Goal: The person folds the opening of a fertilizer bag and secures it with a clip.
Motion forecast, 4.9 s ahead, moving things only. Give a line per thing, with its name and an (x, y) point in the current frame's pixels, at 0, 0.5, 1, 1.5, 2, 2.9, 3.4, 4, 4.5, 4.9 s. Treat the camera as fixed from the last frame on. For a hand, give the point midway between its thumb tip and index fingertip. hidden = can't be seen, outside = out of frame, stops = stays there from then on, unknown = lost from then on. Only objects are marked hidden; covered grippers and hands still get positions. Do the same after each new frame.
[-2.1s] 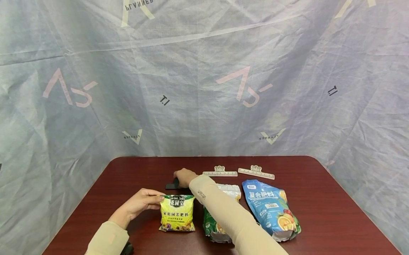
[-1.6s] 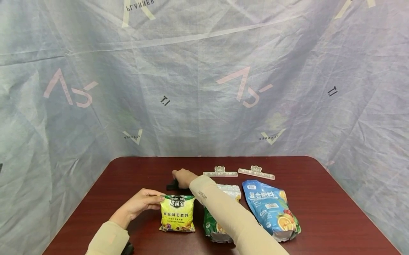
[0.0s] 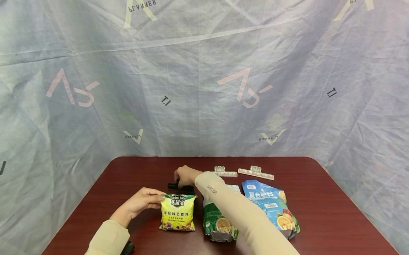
black bag clip: (180, 187) (181, 181) (182, 182) (180, 186) (181, 189) (180, 191) (179, 193) stops

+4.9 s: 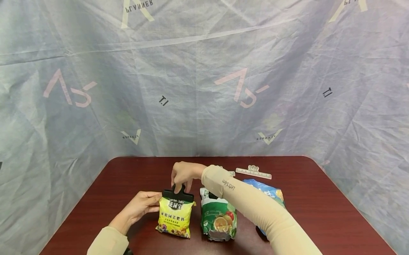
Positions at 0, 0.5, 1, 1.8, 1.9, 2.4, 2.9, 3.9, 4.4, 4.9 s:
right hand: (174, 191) (173, 192) (174, 192) (174, 194) (174, 194) (174, 193) (172, 195) (178, 194) (182, 197) (182, 199)

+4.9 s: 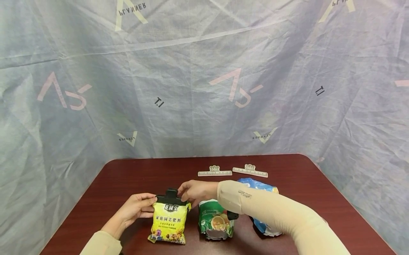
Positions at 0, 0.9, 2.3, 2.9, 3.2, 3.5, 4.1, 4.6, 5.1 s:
black bag clip: (171, 199) (163, 205) stops
yellow fertilizer bag: (169, 221) (160, 228) stops
left hand: (157, 200) (151, 207) (149, 211) (149, 211) (148, 211) (146, 206) (162, 189) (177, 184) (190, 184)
right hand: (179, 199) (171, 206) (166, 208) (169, 208) (170, 208) (173, 203) (188, 181) (206, 173) (221, 171)

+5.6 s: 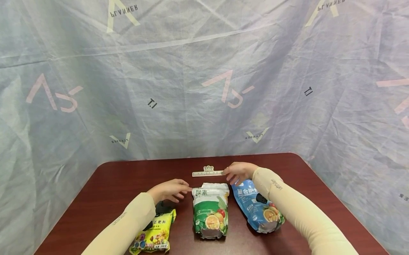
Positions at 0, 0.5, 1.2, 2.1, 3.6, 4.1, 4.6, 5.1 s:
left hand: (190, 189) (195, 190) (198, 188) (196, 184) stops
right hand: (223, 174) (219, 182) (218, 184) (220, 180) (222, 179) stops

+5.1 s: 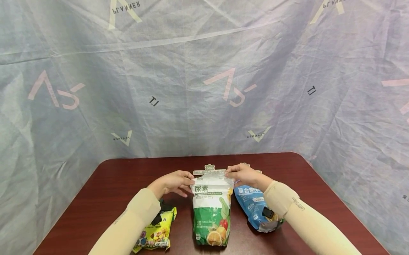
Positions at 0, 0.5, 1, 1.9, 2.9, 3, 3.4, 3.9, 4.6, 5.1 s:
green and white fertilizer bag: (212, 210) (212, 211) (212, 211) (213, 203) (213, 200) stops
right hand: (225, 177) (227, 177) (227, 177) (225, 170) (227, 171) (227, 171) (229, 167) (227, 173) (220, 188) (221, 188)

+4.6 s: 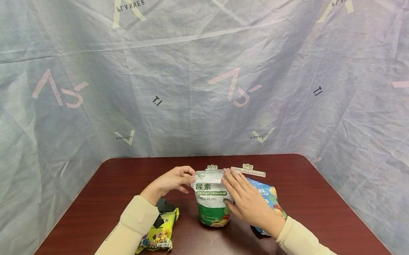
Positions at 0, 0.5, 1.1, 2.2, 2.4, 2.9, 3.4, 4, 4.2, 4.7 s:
left hand: (196, 180) (196, 180) (196, 181) (196, 181) (196, 181) (196, 180) (206, 178) (212, 186) stops

